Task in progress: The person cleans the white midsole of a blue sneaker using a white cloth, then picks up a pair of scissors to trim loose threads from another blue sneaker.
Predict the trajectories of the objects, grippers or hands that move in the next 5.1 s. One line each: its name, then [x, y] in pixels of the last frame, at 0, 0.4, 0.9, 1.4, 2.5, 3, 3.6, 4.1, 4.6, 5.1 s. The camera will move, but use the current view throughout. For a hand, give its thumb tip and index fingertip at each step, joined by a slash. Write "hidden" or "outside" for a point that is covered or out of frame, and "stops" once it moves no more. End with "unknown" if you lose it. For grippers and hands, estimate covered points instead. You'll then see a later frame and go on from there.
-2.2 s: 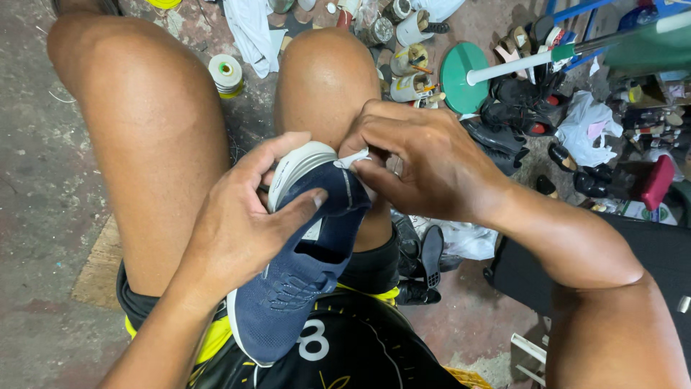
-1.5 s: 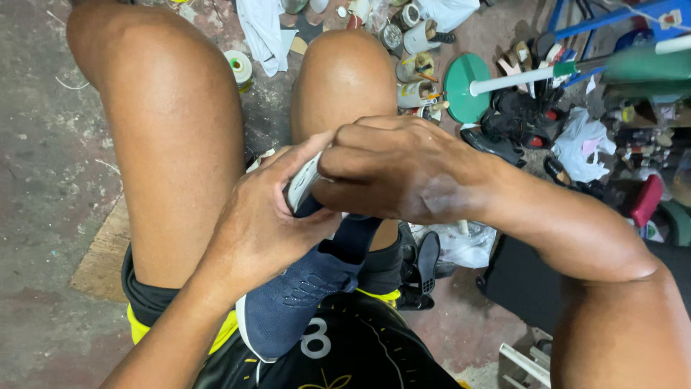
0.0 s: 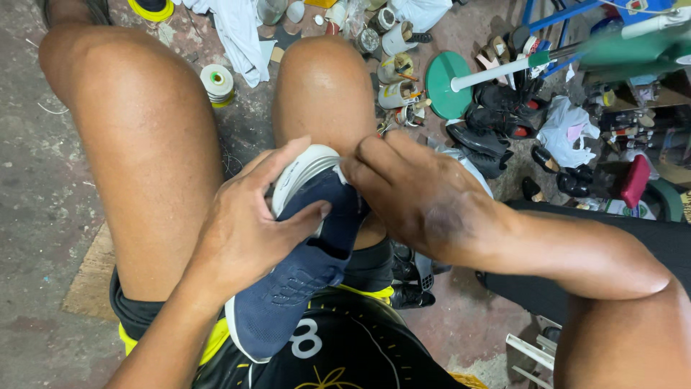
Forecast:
small navy sneaker with white sole: [297, 259] [296, 256] [296, 250] [310, 258] [304, 248] [310, 256] [302, 267] [307, 265] [299, 266] [297, 275]
small white cloth: [341, 173] [369, 169] [406, 164] [368, 185] [387, 167] [349, 190] hidden hidden hidden hidden
left hand: [326, 209]/[304, 141] [330, 221]/[307, 141] [307, 158]/[316, 146] [340, 199]/[315, 139] [312, 189]/[309, 130] [341, 213]/[312, 136] [339, 218]/[310, 142] [330, 218]/[310, 142] [332, 215]/[305, 144] [328, 225]/[306, 148]
right hand: [373, 207]/[344, 163] [373, 198]/[341, 168] [409, 171]/[399, 156] [382, 195]/[369, 180] [385, 179]/[377, 158] [378, 209]/[353, 184] [376, 211]/[335, 196] [370, 197]/[334, 190] [370, 208]/[333, 179] [338, 218]/[311, 211]

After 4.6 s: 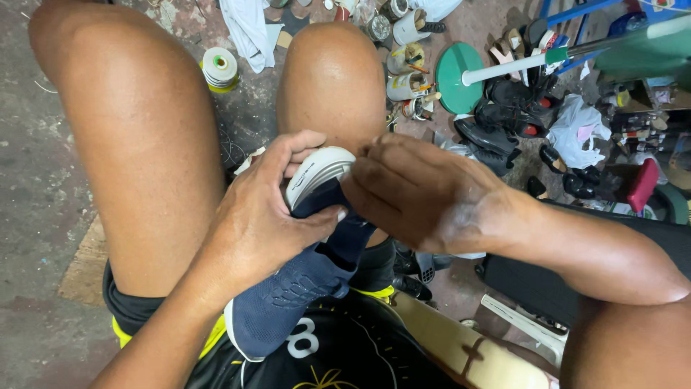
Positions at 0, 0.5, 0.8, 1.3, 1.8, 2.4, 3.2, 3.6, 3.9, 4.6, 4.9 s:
small navy sneaker with white sole: [300, 265] [298, 274] [298, 273] [300, 272] [307, 269] [313, 259] [309, 268] [302, 273] [303, 267] stops
small white cloth: hidden hidden hidden hidden hidden [427, 181] [340, 206] [351, 200] [360, 195] [317, 199] [338, 192]
left hand: [339, 216]/[319, 140] [333, 225]/[318, 144] [330, 227]/[319, 145] [341, 222]/[322, 145] [347, 223]/[334, 146] [334, 219]/[330, 151] [342, 223]/[333, 152] [347, 220]/[338, 145] [343, 223]/[328, 144] [331, 219]/[329, 141] [341, 217]/[332, 142]
right hand: [379, 214]/[345, 181] [345, 220]/[318, 210] [371, 209]/[338, 203] [398, 223]/[374, 193] [405, 208]/[379, 187] [453, 198]/[441, 188] [370, 225]/[367, 208] [372, 244]/[366, 204] [399, 218]/[362, 196] [378, 202]/[364, 192] [398, 202]/[397, 169]

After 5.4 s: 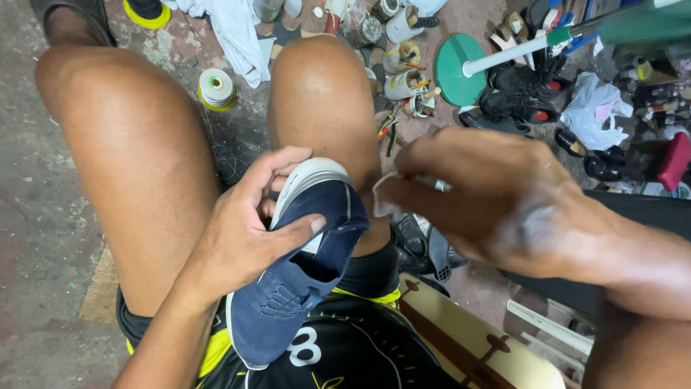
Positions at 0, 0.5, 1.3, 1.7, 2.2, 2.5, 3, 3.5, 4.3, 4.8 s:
small navy sneaker with white sole: [296, 265] [302, 269] [299, 255] [299, 256] [297, 250] [295, 255] [289, 261] [288, 253] [298, 272] [307, 271]
small white cloth: [382, 194] [403, 186] [374, 166] [368, 170] [374, 161] [335, 177] [329, 180] [367, 168] [321, 202] hidden
left hand: [320, 224]/[308, 155] [345, 220]/[301, 150] [316, 217]/[301, 149] [337, 199]/[301, 144] [329, 195]/[304, 136] [323, 196]/[303, 131] [319, 194]/[290, 131] [278, 159]/[297, 133] [334, 217]/[299, 144] [328, 218]/[314, 151]
right hand: [406, 201]/[396, 189] [409, 194]/[385, 174] [387, 186]/[385, 159] [385, 183]/[377, 167] [391, 173]/[391, 149] [351, 190]/[342, 167] [356, 208]/[335, 182] [389, 177]/[379, 164] [357, 212]/[322, 196] [374, 225]/[337, 198]

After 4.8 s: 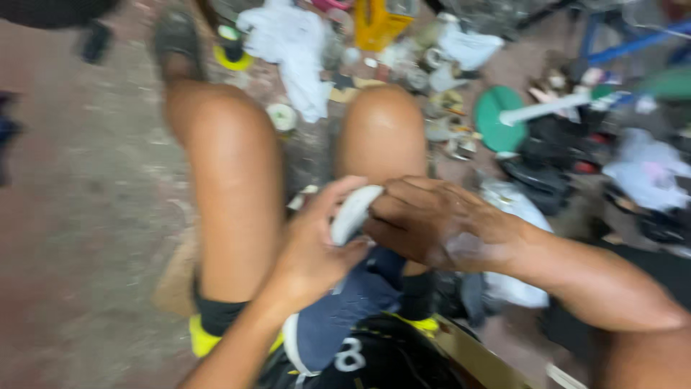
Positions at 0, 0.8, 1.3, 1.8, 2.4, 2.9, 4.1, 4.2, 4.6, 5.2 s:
small navy sneaker with white sole: [340, 294] [334, 271] [312, 292] [315, 288] [308, 282] [299, 271] [151, 225] [149, 222] [137, 215] [137, 215]
navy sneaker with thick white sole and grey heel: [6, 135] [6, 135] [6, 135] [6, 135] [6, 135] [6, 135] [6, 135] [6, 135] [6, 135] outside
small white cloth: hidden hidden [320, 221] [348, 221] [381, 221] [429, 207] [325, 119] [323, 117] [319, 107] [327, 95]
left hand: [365, 248]/[360, 187] [350, 244]/[351, 177] [331, 243]/[330, 177] [337, 242]/[340, 179] [330, 241]/[332, 181] [325, 254]/[312, 169] [126, 229]/[83, 217] [132, 230]/[96, 219] [42, 189]/[19, 185] outside
right hand: [407, 259]/[376, 231] [389, 231]/[344, 222] [370, 251]/[350, 216] [389, 245]/[392, 212] [397, 229]/[397, 221] [443, 213]/[435, 196] [335, 127]/[327, 115] [332, 124]/[324, 111] [329, 112]/[320, 98] [333, 101]/[329, 90]

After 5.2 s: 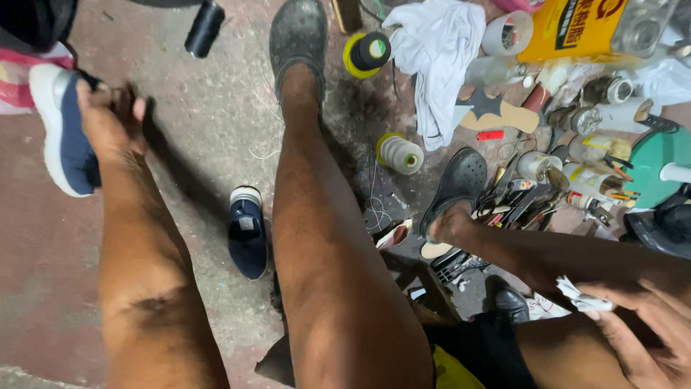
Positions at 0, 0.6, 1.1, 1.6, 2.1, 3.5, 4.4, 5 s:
navy sneaker with thick white sole and grey heel: [67, 130] [259, 120] hidden hidden hidden hidden outside outside
small white cloth: [582, 296] [563, 325] outside hidden outside outside outside outside
left hand: [90, 76]/[85, 63] [214, 143]/[195, 112] outside outside outside outside outside outside
right hand: [592, 315]/[589, 291] [581, 340]/[580, 317] outside unknown

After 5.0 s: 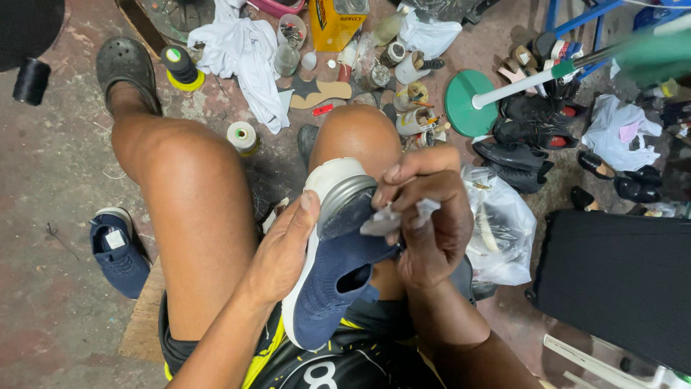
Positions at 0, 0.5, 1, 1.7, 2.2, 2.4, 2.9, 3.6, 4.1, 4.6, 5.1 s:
navy sneaker with thick white sole and grey heel: [333, 254] [328, 245] [328, 247] [351, 255] [345, 256] [347, 254] [354, 252] [355, 247] [355, 243] [357, 241] [372, 241]
small white cloth: [395, 218] [387, 212] [390, 213] [394, 232] [381, 224] [382, 217] [394, 200] [364, 218] [368, 211] [395, 179] [452, 218]
left hand: [307, 194]/[347, 189] [292, 185]/[335, 176] [299, 185]/[337, 177] [359, 230]/[351, 184] [371, 246]/[339, 184] [371, 246]/[337, 184] [373, 232]/[336, 179] [375, 225]/[338, 172] [375, 225]/[340, 173] [377, 231]/[334, 177] [380, 265]/[379, 201]
right hand: [425, 211]/[410, 200] [398, 211]/[393, 206] [397, 209]/[391, 201] [393, 222]/[401, 218] [376, 231]/[384, 207] [389, 231]/[390, 207] [389, 216]/[396, 206] [375, 224]/[386, 212] [378, 220]/[380, 209] [390, 199]/[403, 188] [492, 235]/[479, 221]

